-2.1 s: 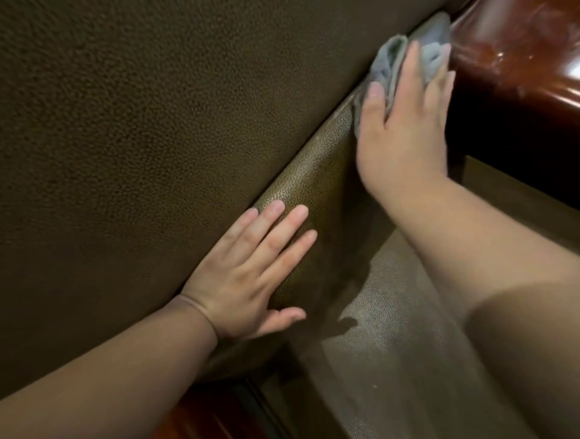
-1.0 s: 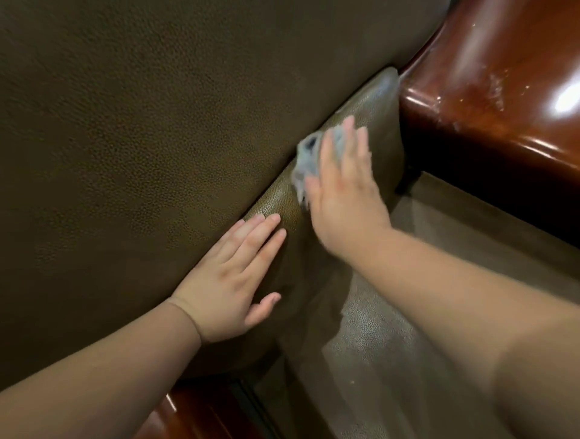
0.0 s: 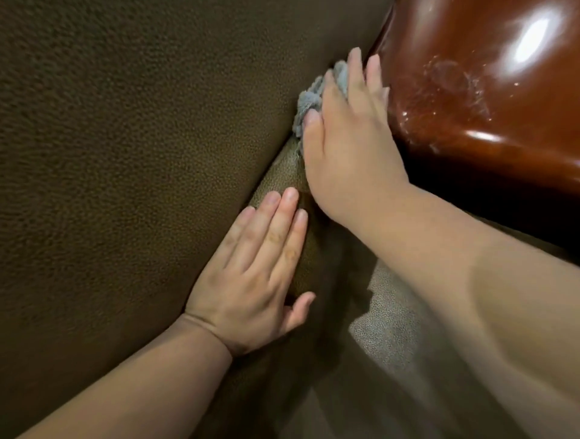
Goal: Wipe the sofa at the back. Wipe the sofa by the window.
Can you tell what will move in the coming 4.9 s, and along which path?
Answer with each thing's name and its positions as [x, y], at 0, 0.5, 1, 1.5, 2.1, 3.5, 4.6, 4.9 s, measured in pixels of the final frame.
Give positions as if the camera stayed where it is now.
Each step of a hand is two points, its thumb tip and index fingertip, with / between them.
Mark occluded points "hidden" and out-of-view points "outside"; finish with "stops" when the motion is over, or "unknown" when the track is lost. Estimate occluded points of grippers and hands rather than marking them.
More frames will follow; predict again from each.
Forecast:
small grey-blue cleaning cloth: [324, 101] [321, 143] [344, 230] [348, 239] [340, 263] hidden hidden hidden
left hand: [304, 277]/[290, 202] [302, 274]/[288, 200] [302, 275]/[304, 211] stops
right hand: [318, 111]/[335, 71] [325, 155]/[336, 109] [329, 239]/[355, 204] [336, 246]/[365, 219] [329, 266]/[352, 240] unknown

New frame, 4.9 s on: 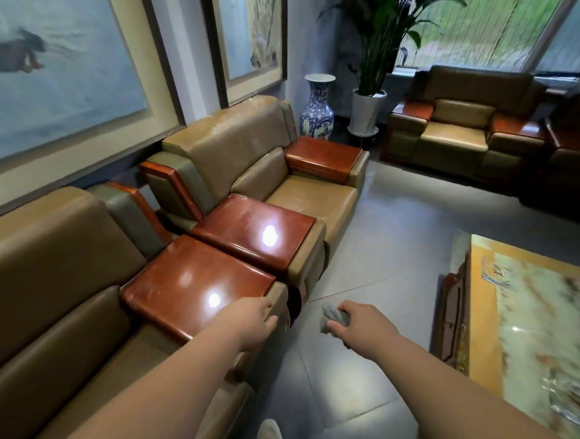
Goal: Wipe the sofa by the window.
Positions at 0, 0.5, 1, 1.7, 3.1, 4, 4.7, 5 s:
small grey-blue cleaning cloth: [333, 317] [340, 248] [373, 211] [375, 186] [318, 210] [309, 228] [316, 226] [322, 210]
left hand: [275, 316]/[272, 309] [301, 248]/[296, 249] [341, 214]/[334, 213] [354, 193]/[348, 195] [311, 211]/[294, 209] [310, 220]/[295, 215] stops
right hand: [327, 322]/[335, 316] [337, 249]/[344, 250] [370, 212]/[374, 213] [374, 185]/[377, 187] [319, 209]/[317, 209] [312, 229]/[302, 226] [320, 232]/[311, 227] [321, 214]/[318, 207]

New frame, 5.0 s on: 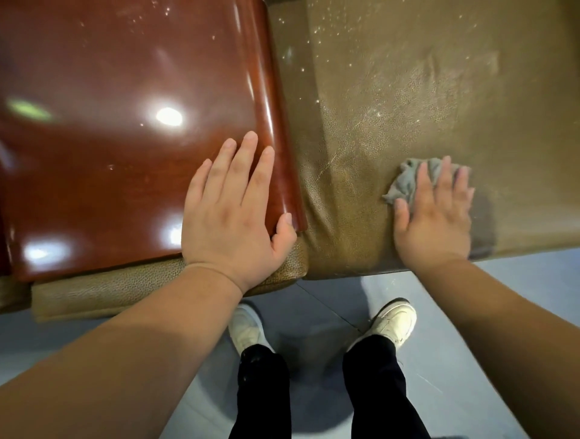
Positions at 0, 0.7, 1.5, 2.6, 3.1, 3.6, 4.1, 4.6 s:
small grey-blue cleaning cloth: [421, 186] [332, 232] [321, 181] [385, 80] [342, 71] [313, 102] [319, 121] [305, 88]
left hand: [279, 211]/[259, 146] [279, 209]/[259, 144] [279, 210]/[259, 146] [274, 101]/[258, 43] [274, 107]/[259, 47] [273, 110]/[258, 49] [274, 109]/[257, 52] outside
right hand: [403, 196]/[430, 163] [341, 244]/[332, 209] [319, 198]/[306, 164] [356, 91]/[371, 56] [317, 97]/[314, 65] [304, 151]/[282, 115] [308, 167]/[287, 136] [297, 125]/[276, 99]

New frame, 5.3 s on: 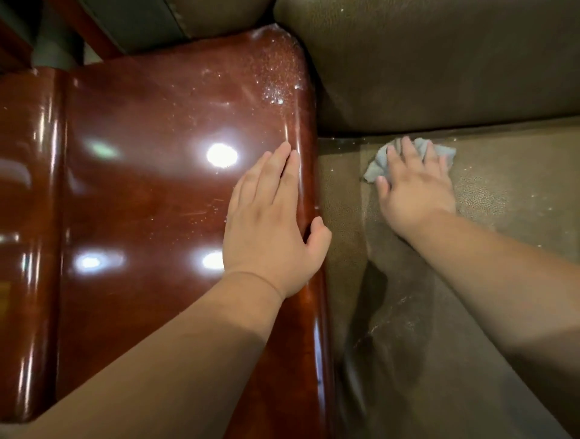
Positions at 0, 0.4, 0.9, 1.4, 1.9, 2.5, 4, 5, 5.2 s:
small grey-blue cleaning cloth: [408, 161] [409, 164] [366, 157] [341, 146] [343, 145] [409, 154] [396, 203] [451, 180] [532, 139]
left hand: [316, 216]/[288, 151] [314, 217]/[288, 154] [316, 143]/[279, 83] [313, 146]/[280, 82] [312, 147]/[279, 83] [311, 145]/[277, 86] [308, 141]/[278, 84] [422, 177]/[406, 146] [425, 170]/[407, 142]
right hand: [381, 175]/[394, 145] [384, 178]/[395, 158] [332, 184]/[336, 153] [318, 189]/[310, 150] [319, 177]/[316, 153] [391, 166]/[400, 142] [381, 241]/[372, 207] [440, 211]/[425, 176] [524, 148]/[523, 126]

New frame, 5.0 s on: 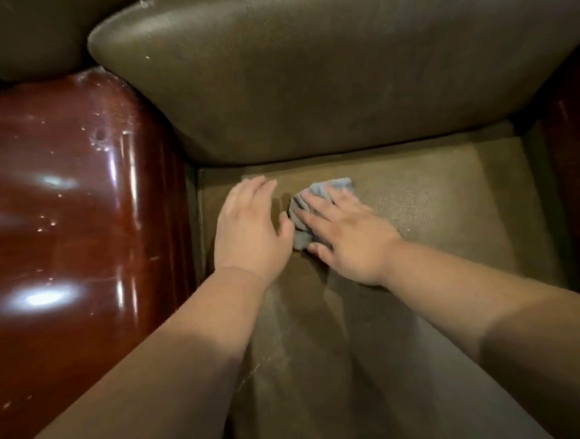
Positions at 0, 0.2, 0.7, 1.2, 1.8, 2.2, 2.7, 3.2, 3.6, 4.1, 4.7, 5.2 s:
small grey-blue cleaning cloth: [319, 208] [392, 162] [447, 160] [462, 159] [440, 174] [478, 155] [409, 182] [375, 195] [304, 191] [330, 191] [434, 227] [462, 270]
left hand: [281, 210]/[268, 179] [301, 197]/[284, 170] [301, 200]/[282, 171] [303, 201]/[283, 172] [320, 200]/[315, 180] [380, 191]/[365, 160] [377, 194]/[366, 161] [310, 229]/[303, 194] [263, 247]/[243, 212] [264, 246]/[242, 212] [271, 247]/[254, 211] [337, 276]/[331, 237]
right hand: [308, 240]/[299, 204] [383, 172]/[387, 150] [424, 165]/[438, 143] [435, 163]/[453, 146] [415, 188]/[417, 158] [445, 159]/[463, 138] [392, 204]/[390, 171] [366, 216]/[357, 179] [288, 212]/[288, 178] [322, 205]/[319, 176] [408, 234]/[429, 206] [425, 280]/[445, 246]

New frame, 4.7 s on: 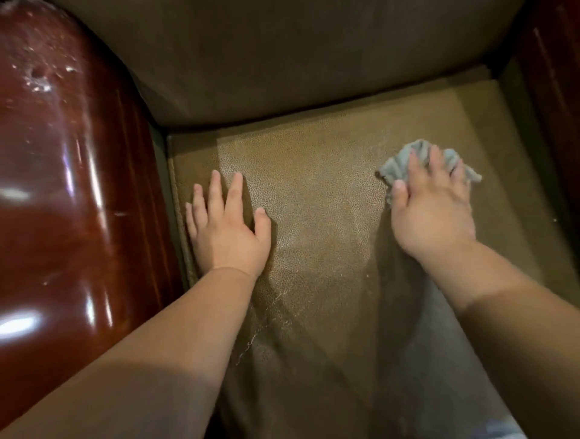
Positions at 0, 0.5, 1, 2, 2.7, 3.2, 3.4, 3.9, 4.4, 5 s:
small grey-blue cleaning cloth: [424, 170] [456, 210] [458, 260] [504, 319] [520, 371] [430, 408] [500, 331] [466, 327] [361, 358] [275, 436]
left hand: [255, 210]/[233, 175] [330, 231]/[319, 192] [361, 229]/[341, 187] [413, 243]/[406, 196] [387, 283]/[386, 234] [366, 359]/[350, 305] [344, 392]/[330, 338] outside/[267, 400] outside/[242, 430] outside
right hand: [399, 181]/[416, 152] [421, 225]/[437, 190] [442, 292]/[438, 247] [490, 351]/[485, 300] [484, 389]/[510, 348] outside/[413, 395] [489, 353]/[497, 301] [441, 344]/[455, 295] [341, 382]/[341, 332] outside/[255, 437]

